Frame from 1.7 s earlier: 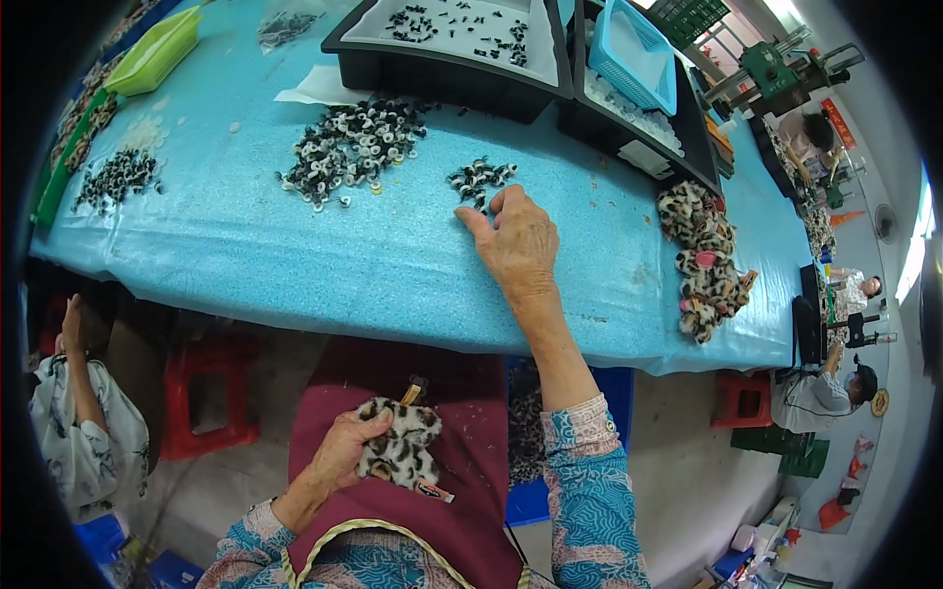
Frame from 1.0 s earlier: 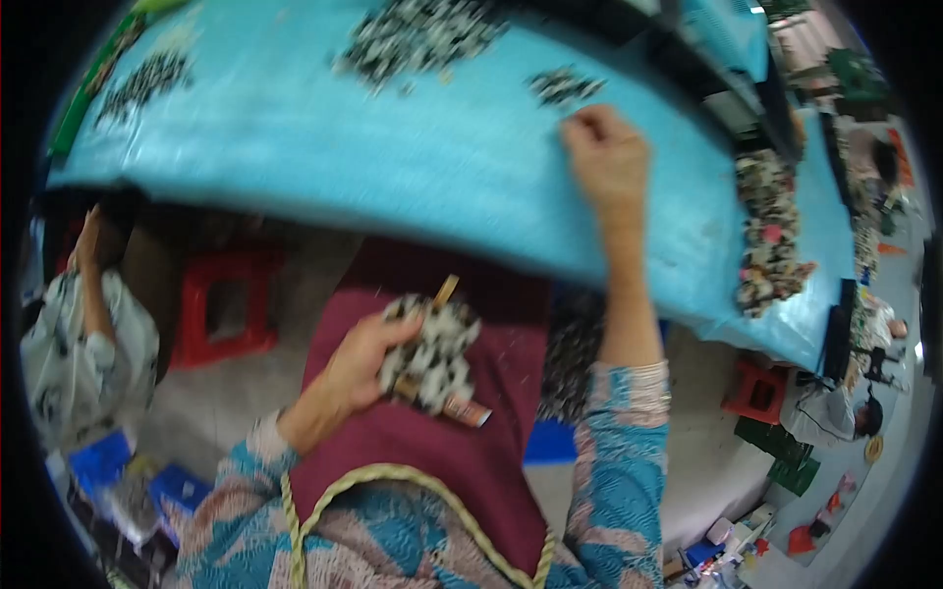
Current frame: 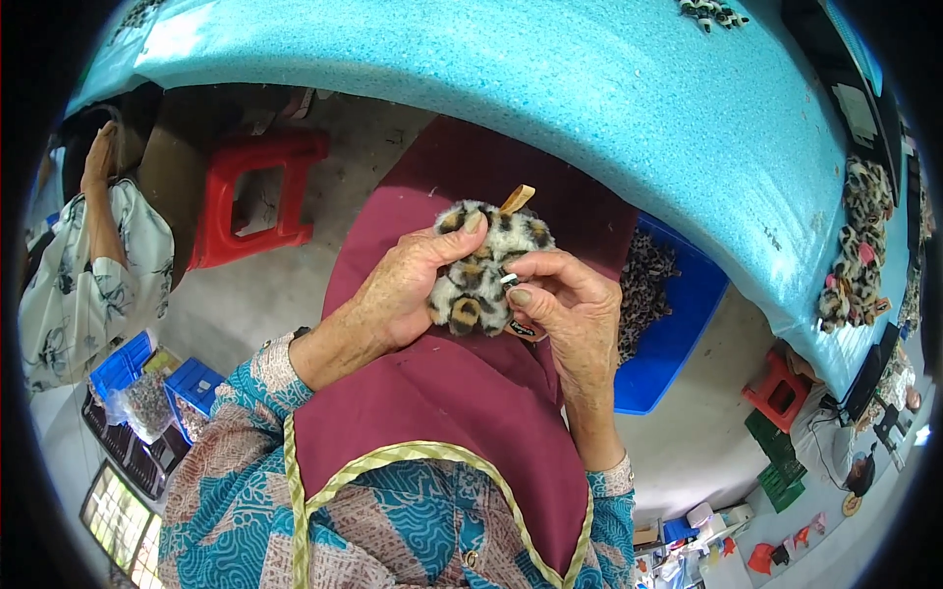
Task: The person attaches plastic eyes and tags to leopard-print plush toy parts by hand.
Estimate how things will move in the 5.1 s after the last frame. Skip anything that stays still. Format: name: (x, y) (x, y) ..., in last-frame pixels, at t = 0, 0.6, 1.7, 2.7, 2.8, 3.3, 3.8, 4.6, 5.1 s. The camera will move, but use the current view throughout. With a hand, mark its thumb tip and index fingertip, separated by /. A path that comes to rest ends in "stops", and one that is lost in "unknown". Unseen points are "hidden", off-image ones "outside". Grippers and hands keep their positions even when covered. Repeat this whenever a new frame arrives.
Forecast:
leopard-print plush toy with orange tag: (483, 269) (480, 288) (491, 333) (450, 380) (455, 382) (465, 378) (459, 370) (442, 358) (451, 333)
translucent plastic washer: hidden hidden hidden hidden hidden hidden (476, 279) (447, 323) hidden
left hand: (479, 215)/(505, 234) (490, 266)/(495, 269) (448, 324)/(489, 310) (429, 381)/(420, 374) (433, 378)/(419, 374) (444, 377)/(441, 374) (432, 370)/(431, 367) (422, 354)/(422, 349) (444, 337)/(456, 290)
right hand: (513, 290)/(515, 267) (499, 289)/(505, 270) (520, 327)/(520, 298) (468, 396)/(473, 388) (464, 393)/(469, 385) (547, 216)/(547, 202) (481, 275)/(485, 252) (457, 332)/(460, 297) (480, 324)/(478, 300)

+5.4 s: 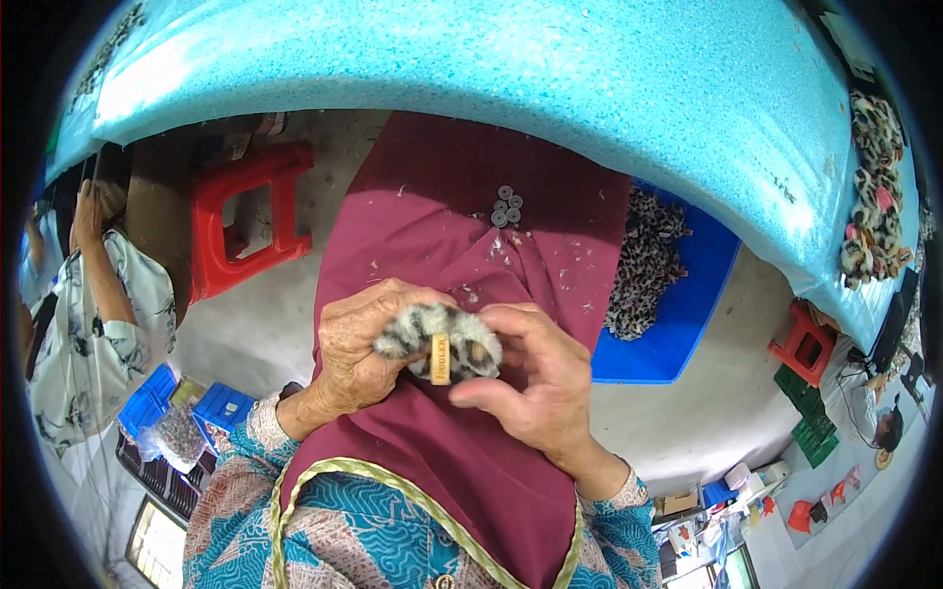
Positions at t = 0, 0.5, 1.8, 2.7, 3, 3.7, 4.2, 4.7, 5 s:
leopard-print plush toy with orange tag: (439, 340) (457, 334) (470, 295) (468, 256) (474, 258) (459, 258) (488, 218) (480, 235) (476, 239)
black plastic safety eye: hidden hidden (464, 280) hidden hidden hidden (472, 194) (470, 211) (470, 215)
black plastic safety eye: hidden hidden hidden hidden hidden outside (735, 245) (536, 238) (524, 244)
left hand: (438, 346)/(445, 304) (449, 330)/(454, 293) (472, 301)/(491, 255) (467, 260)/(481, 219) (479, 260)/(488, 218) (461, 255)/(473, 217) (488, 204)/(505, 176) (485, 222)/(512, 212) (484, 225)/(501, 203)
right hand: (450, 378)/(477, 318) (463, 343)/(485, 310) (510, 248)/(506, 227) (643, 268)/(644, 237) (740, 37)/(745, 14) outside (731, 266)/(746, 235) (543, 251)/(545, 225) (530, 255)/(537, 225)

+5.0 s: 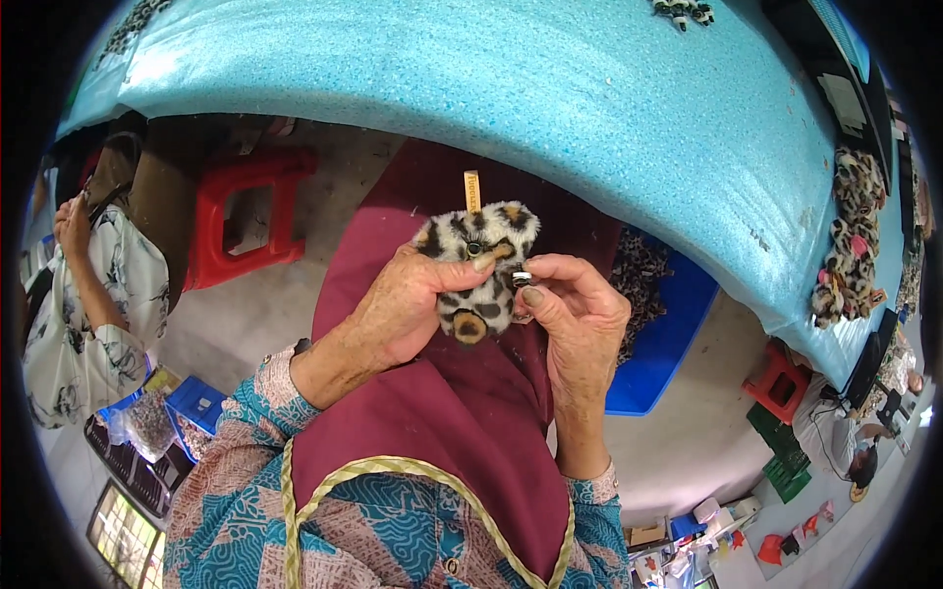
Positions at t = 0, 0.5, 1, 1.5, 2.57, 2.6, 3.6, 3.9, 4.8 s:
leopard-print plush toy with orange tag: (477, 269) (475, 279) (470, 320) (442, 340) (400, 399) (400, 398) (412, 387) (405, 380) (410, 351)
left hand: (487, 258)/(503, 239) (493, 287)/(497, 258) (484, 349)/(488, 315) (448, 338)/(458, 307) (423, 408)/(421, 377) (422, 407)/(420, 377) (452, 400)/(441, 381) (431, 392)/(427, 371) (429, 338)/(433, 316)
right hand: (526, 289)/(534, 262) (518, 292)/(518, 273) (525, 309)/(529, 299) (476, 347)/(489, 332) (434, 387)/(450, 379) (432, 391)/(448, 384) (514, 225)/(511, 211) (447, 322)/(443, 310) (449, 328)/(445, 312)

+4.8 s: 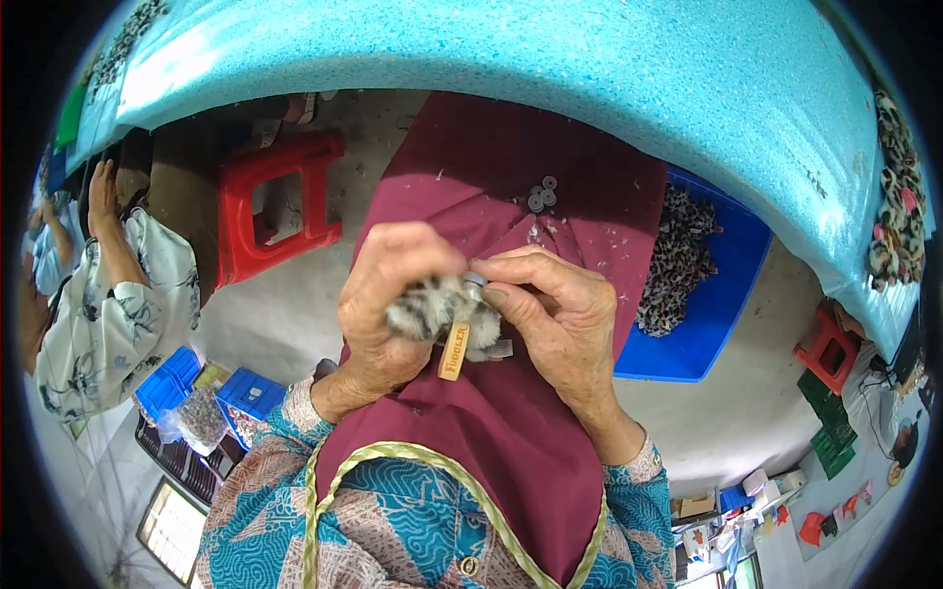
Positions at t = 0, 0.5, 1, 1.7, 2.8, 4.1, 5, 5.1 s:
leopard-print plush toy with orange tag: (446, 315) (465, 322) (473, 310) (501, 330) (507, 329) (508, 324) (490, 272) (490, 273)
black plastic safety eye: hidden hidden hidden (509, 300) (531, 301) (545, 300) (506, 249) (505, 250)
black plastic safety eye: hidden hidden hidden (531, 301) (543, 308) (561, 319) (523, 259) (522, 260)
left hand: (467, 300)/(469, 275) (477, 315)/(487, 278) (481, 304)/(486, 280) (476, 322)/(507, 286) (488, 258)/(526, 275) (495, 277)/(523, 290) (470, 241)/(498, 239) (469, 242)/(497, 240)
right hand: (488, 288)/(483, 271) (487, 329)/(503, 303) (501, 300)/(522, 291) (559, 255)/(524, 244) (541, 266)/(533, 243) (530, 253)/(531, 244) outside outside

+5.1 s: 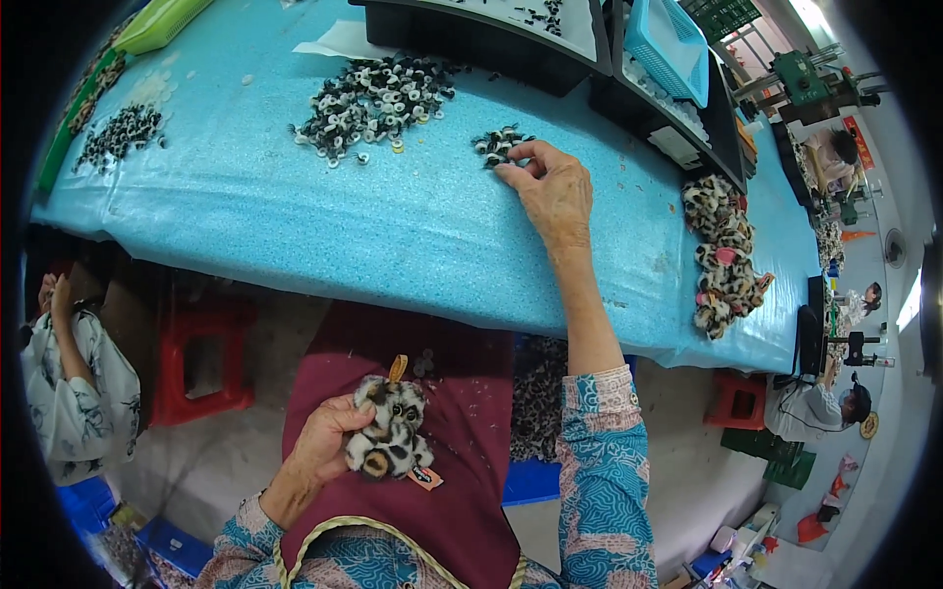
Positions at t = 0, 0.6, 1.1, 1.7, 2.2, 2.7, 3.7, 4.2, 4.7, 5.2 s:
leopard-print plush toy with orange tag: (389, 427) (398, 422) (404, 420) (397, 428) (406, 438) (406, 455) (380, 498) (403, 498) (391, 488) (387, 483)
black plastic safety eye: (398, 409) (404, 396) (411, 395) hidden hidden hidden hidden hidden hidden hidden
black plastic safety eye: (411, 415) (420, 400) (428, 398) hidden hidden hidden hidden hidden hidden hidden
small black and white plastic toy part: (514, 162) (566, 276) (434, 422) (413, 425) hidden hidden hidden hidden hidden hidden
left hand: (371, 405)/(391, 403) (369, 393)/(402, 389) (375, 398)/(403, 384) (387, 409)/(402, 402) (397, 438)/(405, 414) (408, 444)/(411, 424) (357, 476)/(365, 474) (382, 485)/(392, 487) (364, 483)/(374, 480) (353, 473)/(370, 469)
right hand: (506, 174)/(517, 160) (572, 285)/(570, 263) (438, 430)/(440, 412) (417, 430)/(419, 403) (425, 428)/(424, 412) (427, 432)/(426, 417) (412, 495)/(404, 485) (435, 351)/(428, 343) (385, 456)/(379, 444) (390, 464)/(386, 437)

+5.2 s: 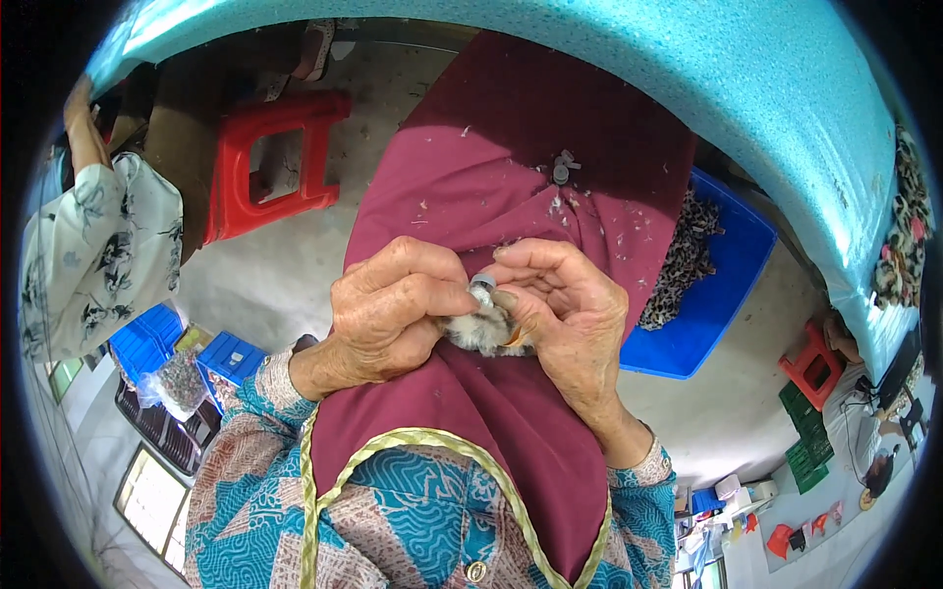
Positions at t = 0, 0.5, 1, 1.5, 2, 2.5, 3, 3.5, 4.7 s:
leopard-print plush toy with orange tag: (486, 324) (473, 304) (470, 303) (511, 307) hidden hidden hidden hidden hidden
leopard-print plush toy with pink patch: hidden hidden hidden hidden hidden hidden (848, 186) (873, 246) (746, 217)
leopard-print plush toy with pink patch: hidden hidden hidden hidden hidden hidden (881, 164) (847, 107) hidden
left hand: (438, 299)/(466, 300) (435, 292)/(476, 256) (466, 308)/(464, 264) (457, 341)/(509, 290) (565, 285)/(570, 266) (563, 249)/(562, 239) (744, 161)/(746, 109) (857, 110)/(839, 59) (746, 219)/(725, 154)
right hand: (497, 295)/(501, 253) (502, 275)/(523, 241) (459, 323)/(507, 290) (541, 283)/(542, 268) (838, 328)/(850, 317) unknown

